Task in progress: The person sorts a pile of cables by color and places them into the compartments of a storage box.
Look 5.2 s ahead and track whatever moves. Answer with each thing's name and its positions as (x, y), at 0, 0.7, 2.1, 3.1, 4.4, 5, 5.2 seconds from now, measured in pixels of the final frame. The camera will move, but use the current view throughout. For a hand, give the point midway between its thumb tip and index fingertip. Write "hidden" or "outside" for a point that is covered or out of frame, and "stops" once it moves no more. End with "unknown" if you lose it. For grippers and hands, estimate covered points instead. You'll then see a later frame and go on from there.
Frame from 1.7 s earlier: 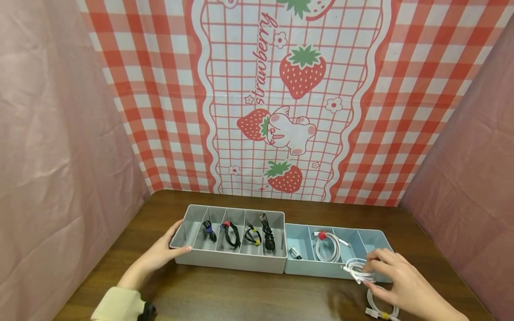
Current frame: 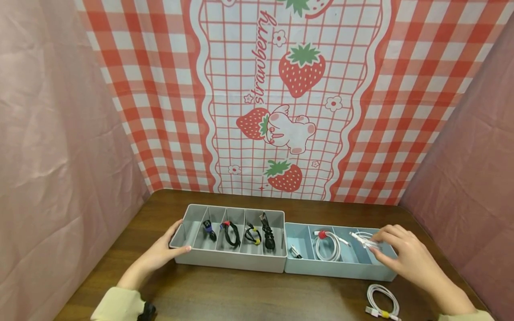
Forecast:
plain coiled white cable: (365, 240) (358, 235) (349, 241) (349, 251) stops
right hand: (370, 246) (364, 242) (357, 246) (354, 253) (358, 249) (364, 248) (367, 249)

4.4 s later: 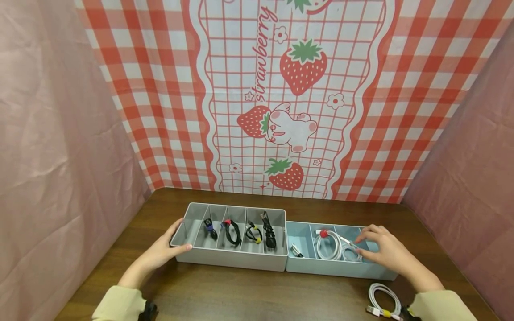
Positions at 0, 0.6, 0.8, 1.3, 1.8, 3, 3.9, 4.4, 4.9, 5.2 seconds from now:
right hand: (359, 248) (366, 247) (369, 248) (374, 248) (379, 251) (384, 267) (385, 281) (383, 285) (384, 293) (384, 295)

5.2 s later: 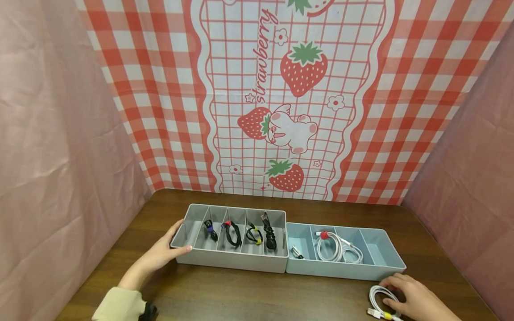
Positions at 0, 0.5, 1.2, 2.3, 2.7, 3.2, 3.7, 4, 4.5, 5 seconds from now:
white cable with yellow tie: (385, 303) (388, 306) (388, 303) (393, 285) (395, 276) (397, 267) (396, 257) (394, 252) (391, 245) (389, 244)
right hand: (385, 297) (389, 296) (391, 291) (396, 274) (403, 265) (405, 257) (404, 249) (404, 243) (400, 238) (397, 237)

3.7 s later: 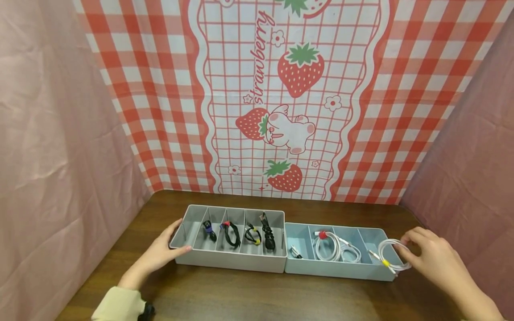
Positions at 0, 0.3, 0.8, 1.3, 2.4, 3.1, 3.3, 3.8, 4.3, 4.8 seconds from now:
white cable with yellow tie: (394, 256) (392, 251) (388, 244) (386, 243) (379, 247) (377, 249) stops
right hand: (402, 247) (402, 242) (398, 237) (395, 236) (386, 240) (382, 243) (381, 243) (381, 243) (382, 243) (389, 235)

